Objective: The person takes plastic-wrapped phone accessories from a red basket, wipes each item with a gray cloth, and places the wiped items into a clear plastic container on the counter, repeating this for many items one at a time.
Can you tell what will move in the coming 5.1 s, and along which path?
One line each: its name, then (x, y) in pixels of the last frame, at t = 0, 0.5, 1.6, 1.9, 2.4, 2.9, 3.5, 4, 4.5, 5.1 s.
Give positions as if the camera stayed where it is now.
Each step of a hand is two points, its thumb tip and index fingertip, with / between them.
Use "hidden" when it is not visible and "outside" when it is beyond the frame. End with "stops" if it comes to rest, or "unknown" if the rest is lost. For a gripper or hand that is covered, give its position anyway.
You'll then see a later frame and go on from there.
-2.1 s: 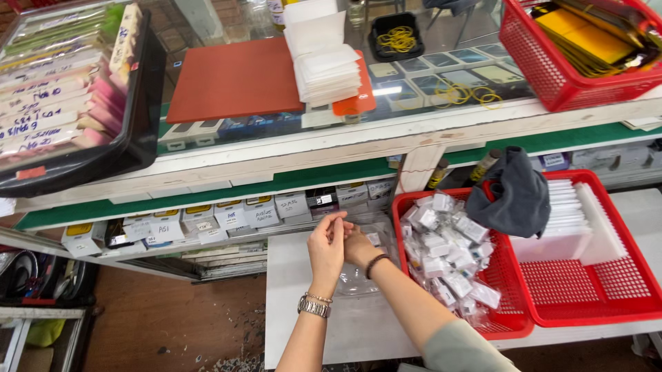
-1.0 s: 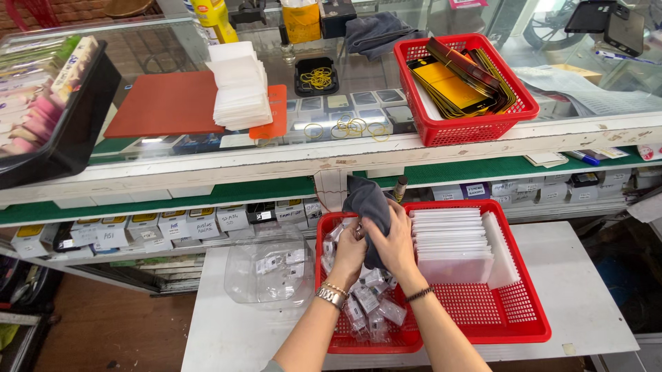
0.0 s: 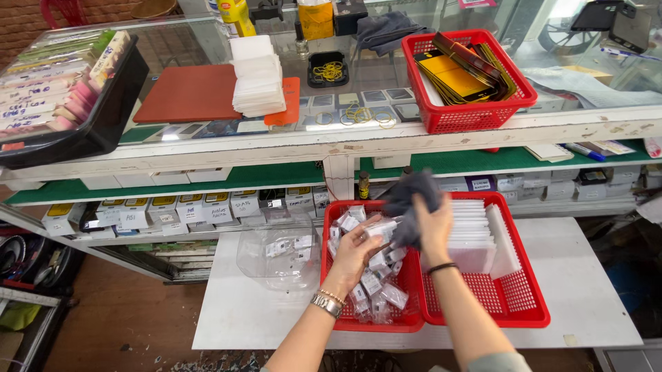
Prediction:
gray cloth: (412, 204) (438, 214) (438, 214) (438, 214) (443, 209) (361, 207) (386, 223) (433, 206) (441, 213) (441, 213)
plastic-wrapped white accessory: (381, 229) (343, 222) hidden hidden hidden hidden hidden hidden hidden hidden
plastic-wrapped white accessory: hidden hidden hidden (356, 225) (355, 231) (361, 229) (370, 228) (372, 228) (325, 226) hidden
left hand: (379, 240)/(378, 219) (343, 229)/(340, 210) (277, 227)/(286, 219) (317, 213)/(326, 209) (355, 236)/(356, 229) (354, 215)/(377, 211) (367, 223)/(364, 205) (375, 235)/(368, 227) (330, 234)/(327, 219) (297, 257)/(299, 253)
right hand: (413, 197)/(428, 192) (357, 222)/(354, 209) (285, 267)/(288, 251) (355, 253)/(352, 232) (406, 220)/(420, 203) (369, 230)/(374, 214) (395, 190)/(409, 187) (424, 202)/(454, 183) (335, 218)/(334, 200) (338, 230)/(334, 223)

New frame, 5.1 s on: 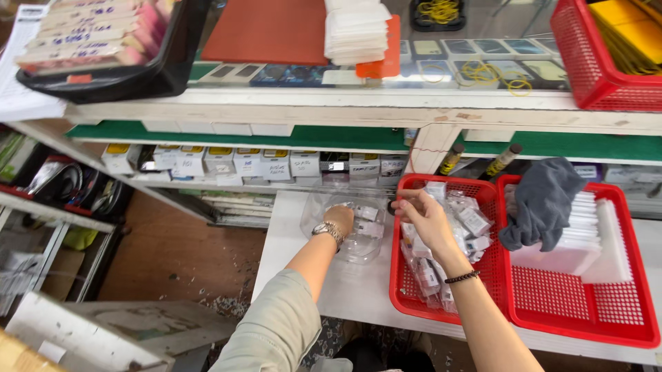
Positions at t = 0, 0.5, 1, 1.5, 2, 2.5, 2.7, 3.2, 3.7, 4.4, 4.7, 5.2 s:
gray cloth: (542, 203) (542, 203) (547, 195) (463, 198) (446, 213) (528, 206) (528, 206) (528, 206) (528, 206) (506, 207) (533, 219) (444, 218)
plastic-wrapped white accessory: hidden hidden (435, 212) (414, 193) (416, 175) (427, 208) (432, 217) (370, 193) (354, 207) hidden hidden hidden
left hand: (347, 222)/(349, 218) (352, 201)/(350, 200) (435, 202)/(441, 193) (429, 186)/(444, 187) (427, 174)/(434, 164) (440, 207)/(441, 188) (439, 227)/(442, 210) (357, 183)/(359, 179) (345, 208)/(348, 200) (400, 188)/(388, 182) (448, 224)/(426, 218) (416, 195)/(434, 195)
right hand: (404, 203)/(399, 194) (405, 253)/(416, 222) (483, 204)/(496, 188) (459, 203)/(469, 181) (433, 204)/(431, 185) (455, 206)/(469, 166) (439, 192)/(428, 187) (370, 202)/(367, 183) (368, 203)/(367, 185) (492, 213)/(516, 190) (538, 211)/(551, 202) (435, 218)/(443, 193)

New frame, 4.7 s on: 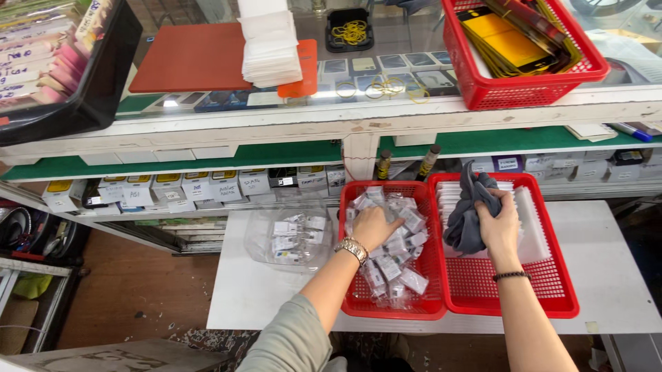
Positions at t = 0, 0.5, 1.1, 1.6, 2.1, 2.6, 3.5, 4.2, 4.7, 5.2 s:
gray cloth: (471, 212) (386, 220) (388, 208) (395, 222) (440, 196) (440, 196) (440, 196) (428, 196) (406, 201) (441, 191)
plastic-wrapped white accessory: hidden (358, 204) (364, 197) (358, 200) (357, 202) (297, 204) hidden hidden hidden hidden
plastic-wrapped white accessory: hidden hidden hidden hidden hidden hidden hidden (394, 223) (385, 206) (403, 215)
left hand: (399, 225)/(380, 222) (367, 201)/(383, 199) (368, 196)/(379, 194) (346, 183)/(362, 179) (362, 213)/(331, 169) (306, 211)/(295, 208) (301, 194)/(305, 191) (393, 221)/(396, 215) (384, 201)/(380, 185) (396, 208)/(377, 190)
right hand: (476, 204)/(486, 194) (382, 221)/(386, 196) (388, 199)/(397, 182) (402, 205)/(416, 190) (366, 208)/(356, 190) (304, 205)/(295, 198) (321, 214)/(320, 206) (436, 200)/(449, 191) (414, 194)/(402, 188) (452, 177)/(455, 183)

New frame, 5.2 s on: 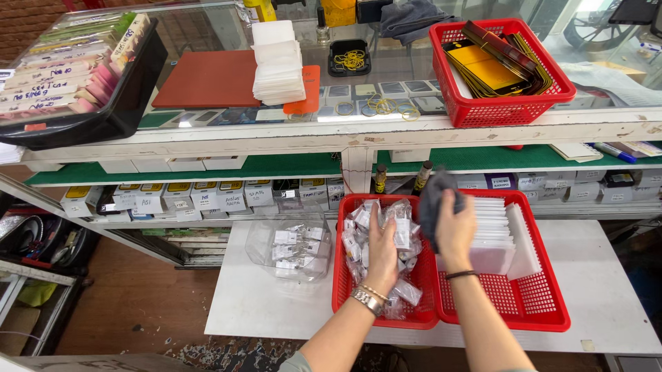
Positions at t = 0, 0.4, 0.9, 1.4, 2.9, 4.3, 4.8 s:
gray cloth: (437, 207) (460, 211) (460, 211) (460, 211) (405, 214) (425, 208) (442, 212)
plastic-wrapped white accessory: (399, 228) (375, 222) (319, 222) hidden hidden hidden hidden
plastic-wrapped white accessory: hidden hidden hidden hidden hidden (408, 220) (387, 220)
left hand: (392, 222)/(375, 205) (370, 212)/(355, 185) (306, 202)/(310, 201) (284, 217)/(287, 216) (385, 213)/(403, 213) (402, 236)/(400, 246) (371, 228)/(357, 205)
right hand: (447, 193)/(451, 201) (386, 223)/(384, 207) (321, 225)/(325, 211) (301, 258)/(302, 252) (406, 205)/(417, 195) (431, 190)/(442, 184) (396, 218)/(390, 212)

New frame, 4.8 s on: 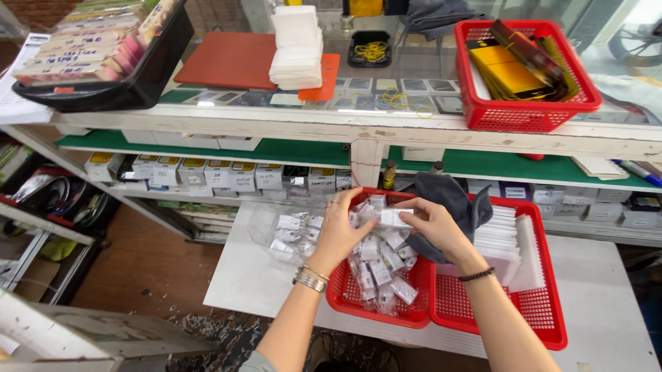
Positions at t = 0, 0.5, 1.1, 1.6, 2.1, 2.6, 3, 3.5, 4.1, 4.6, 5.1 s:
gray cloth: (448, 210) (448, 210) (448, 210) (448, 210) (446, 221) (470, 220) (448, 222) (432, 204) (400, 214) (474, 207) (472, 215)
plastic-wrapped white accessory: (391, 217) (344, 220) hidden hidden hidden hidden hidden hidden hidden hidden hidden
plastic-wrapped white accessory: hidden hidden hidden hidden hidden (407, 245) (395, 227) (382, 217) (371, 203) (380, 225) (348, 211)
left hand: (374, 224)/(363, 199) (336, 216)/(334, 187) (296, 205)/(297, 195) (298, 202)/(300, 197) (404, 240)/(408, 230) (405, 259)/(409, 244) (398, 233)/(394, 221) (374, 212)/(380, 204) (370, 209)/(381, 205) (387, 232)/(380, 218) (354, 216)/(353, 202)
right hand: (400, 217)/(396, 210) (352, 231)/(342, 202) (324, 261)/(313, 255) (311, 252)/(318, 247) (433, 240)/(461, 216) (484, 222)/(490, 206) (456, 225)/(459, 215) (443, 203)/(432, 200) (404, 207)/(408, 199) (429, 212)/(447, 198) (360, 211)/(350, 199)

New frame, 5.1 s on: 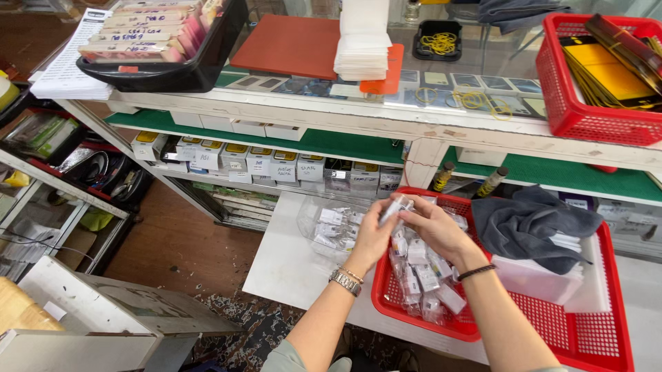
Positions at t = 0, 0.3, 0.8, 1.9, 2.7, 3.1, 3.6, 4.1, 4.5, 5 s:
gray cloth: (533, 227) (533, 227) (533, 227) (514, 219) (442, 215) (469, 216) (468, 224) (497, 223) (543, 237) (543, 237)
plastic-wrapped white accessory: (393, 210) (357, 186) hidden hidden hidden hidden hidden hidden hidden hidden
plastic-wrapped white accessory: hidden hidden hidden (415, 210) (438, 189) (440, 205) (444, 211) (448, 217) (431, 222) (398, 206)
left hand: (399, 215)/(398, 200) (353, 193)/(342, 183) (342, 237)/(341, 232) (414, 223)/(408, 209) (433, 197)/(435, 188) (443, 205)/(452, 206) (440, 199)/(451, 198) (421, 202)/(435, 210) (437, 237)/(421, 191) (399, 213)/(395, 206)
right hand: (406, 211)/(395, 198) (357, 191)/(355, 184) (346, 227)/(344, 216) (524, 224)/(542, 221) (456, 215)/(450, 204) (472, 203)/(476, 194) (471, 209)/(480, 209) (516, 204)/(525, 208) (448, 224)/(450, 192) (409, 190)/(400, 188)

